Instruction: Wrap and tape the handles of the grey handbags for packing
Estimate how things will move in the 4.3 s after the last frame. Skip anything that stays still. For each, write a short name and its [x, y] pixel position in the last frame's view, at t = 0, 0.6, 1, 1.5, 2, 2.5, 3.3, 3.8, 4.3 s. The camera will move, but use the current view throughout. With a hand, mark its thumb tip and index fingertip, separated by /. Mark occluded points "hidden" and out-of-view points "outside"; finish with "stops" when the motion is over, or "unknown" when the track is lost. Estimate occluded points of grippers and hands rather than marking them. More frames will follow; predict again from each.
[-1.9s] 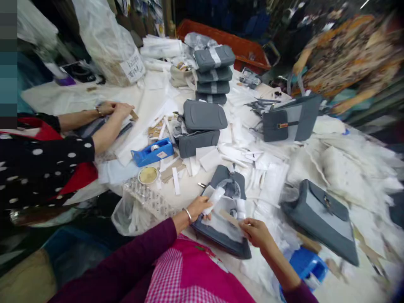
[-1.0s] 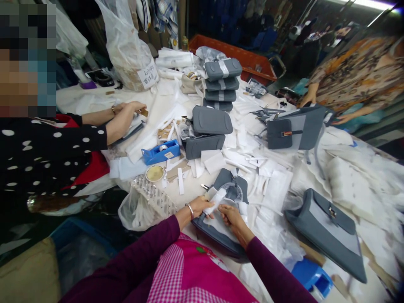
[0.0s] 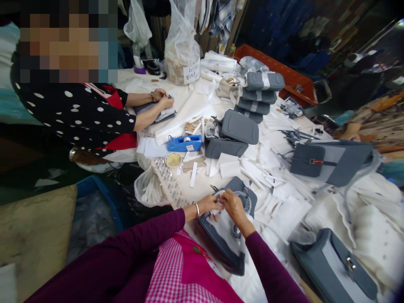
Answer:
grey handbag with buckle flap: [225, 229] [226, 228] [226, 229] [226, 228] [236, 224] stops
white handle wrapping paper: [218, 199] [217, 199] [217, 200] [219, 201] [237, 208] [241, 215] [240, 215] [241, 216] [235, 210]
piece of clear tape: hidden hidden hidden hidden hidden hidden outside outside [255, 278]
right hand: [223, 200]/[221, 203] [222, 200]/[220, 200] [222, 203]/[217, 205] [229, 212]/[218, 207] [312, 291]/[301, 278] outside outside outside [259, 282]/[254, 290]

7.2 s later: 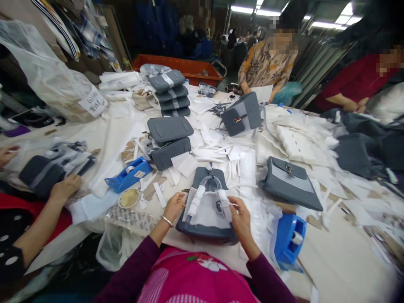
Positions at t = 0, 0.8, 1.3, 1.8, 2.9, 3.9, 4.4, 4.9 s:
grey handbag with buckle flap: [209, 210] [212, 210] [220, 208] [200, 216] [205, 216] [208, 219] [212, 217] [213, 218]
left hand: [186, 200]/[186, 198] [212, 212]/[209, 199] unknown
right hand: [231, 209]/[229, 200] [229, 215]/[229, 219] [231, 205]/[226, 192] [215, 217]/[208, 209] [228, 222]/[229, 223] [224, 210]/[229, 200] [233, 208]/[231, 203] [237, 224]/[237, 217]

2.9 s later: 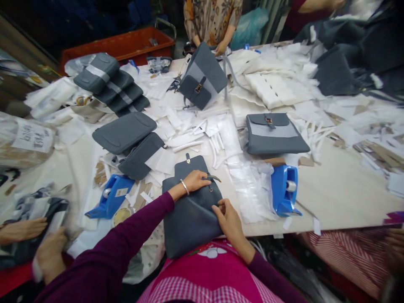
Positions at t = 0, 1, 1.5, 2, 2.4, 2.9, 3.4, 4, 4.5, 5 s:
grey handbag with buckle flap: [191, 210] [197, 211] [201, 206] [204, 205] [202, 203] [206, 204] [206, 203] [201, 208] [197, 202] [187, 207]
left hand: [212, 183]/[204, 185] [210, 171]/[205, 171] [210, 177]/[211, 174] [217, 176]/[213, 174] [186, 167]/[185, 164] [182, 188]/[178, 181] [184, 197]/[176, 192] [182, 208]/[183, 214] [180, 219]/[181, 225] [182, 219]/[182, 225]
right hand: [215, 207]/[218, 206] [211, 194]/[215, 182] [219, 189]/[218, 183] [229, 201]/[228, 193] [216, 178]/[210, 174] [217, 176]/[215, 172] [215, 177]/[213, 173] [209, 183]/[209, 178] [208, 183]/[204, 176] [170, 193]/[175, 186]

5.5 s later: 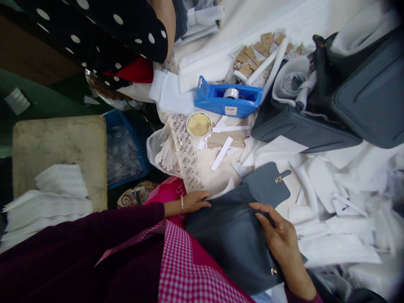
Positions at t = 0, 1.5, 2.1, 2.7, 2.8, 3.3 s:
grey handbag with buckle flap: [240, 231] [234, 222] [225, 213] [226, 208] [226, 207] [230, 212]
left hand: [212, 207]/[205, 204] [231, 204]/[241, 201] [230, 199]/[241, 198] [228, 202]/[242, 201] [227, 201]/[242, 200] [237, 229]/[255, 223]
right hand: [258, 212]/[251, 204] [285, 206]/[288, 196] [273, 256]/[277, 240] [263, 234]/[268, 223] [261, 233]/[268, 223] [264, 238]/[269, 223]

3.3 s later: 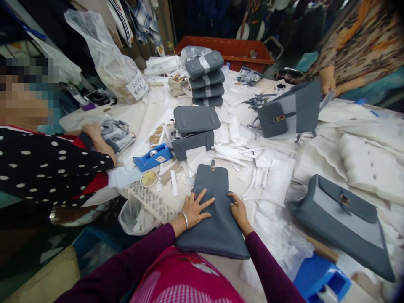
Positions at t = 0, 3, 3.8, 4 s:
grey handbag with tissue under its flap: [344, 222] hidden [253, 148] [253, 154]
left hand: [210, 215]/[213, 199] [217, 218]/[221, 203] [211, 210]/[219, 200] [212, 211]/[219, 200]

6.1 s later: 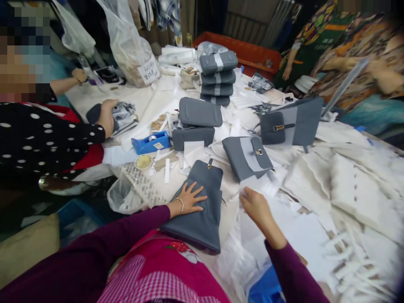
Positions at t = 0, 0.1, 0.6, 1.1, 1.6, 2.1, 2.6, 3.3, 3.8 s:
white tissue sheet: hidden [238, 188] [206, 196] [202, 194] [201, 194] [201, 196] stops
left hand: [204, 210]/[208, 197] [204, 210]/[208, 198] [200, 205]/[202, 199] [192, 179]/[194, 177] [189, 187]/[192, 177] [191, 182]/[198, 169] [202, 189]/[201, 183] [203, 191]/[199, 183] [204, 193]/[198, 183]

